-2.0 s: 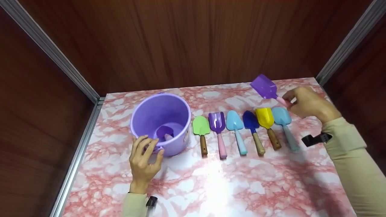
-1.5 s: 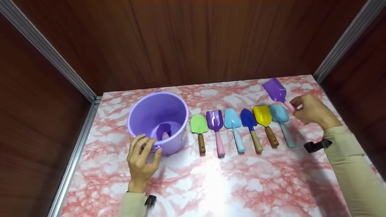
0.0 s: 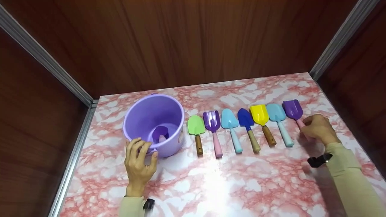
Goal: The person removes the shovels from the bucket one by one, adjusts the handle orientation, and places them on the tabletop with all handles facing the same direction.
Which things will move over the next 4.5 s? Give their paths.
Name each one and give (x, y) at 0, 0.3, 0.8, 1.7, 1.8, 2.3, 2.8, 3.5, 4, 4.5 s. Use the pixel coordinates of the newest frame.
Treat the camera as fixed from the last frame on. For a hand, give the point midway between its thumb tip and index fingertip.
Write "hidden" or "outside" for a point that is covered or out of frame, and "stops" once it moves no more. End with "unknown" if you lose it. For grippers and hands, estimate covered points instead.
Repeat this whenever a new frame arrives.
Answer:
right hand: (308, 126) (310, 128) (306, 125) (303, 121) (300, 118) (266, 102) (224, 90) (178, 100) (154, 121) (157, 135)

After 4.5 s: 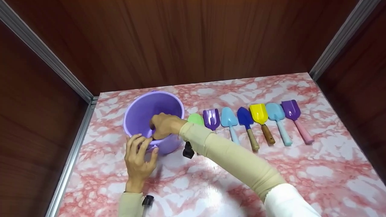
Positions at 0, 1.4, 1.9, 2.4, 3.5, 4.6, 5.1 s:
purple pointed trowel with pink handle: hidden (149, 129) (154, 117) (174, 101) (240, 83) (291, 98) (306, 106)
right hand: (157, 131) (156, 124) (164, 110) (187, 102) (250, 89) (296, 106) (312, 112)

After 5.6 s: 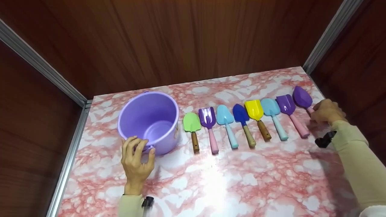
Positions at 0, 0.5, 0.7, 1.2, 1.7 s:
right hand: (316, 112) (315, 117) (313, 118) stops

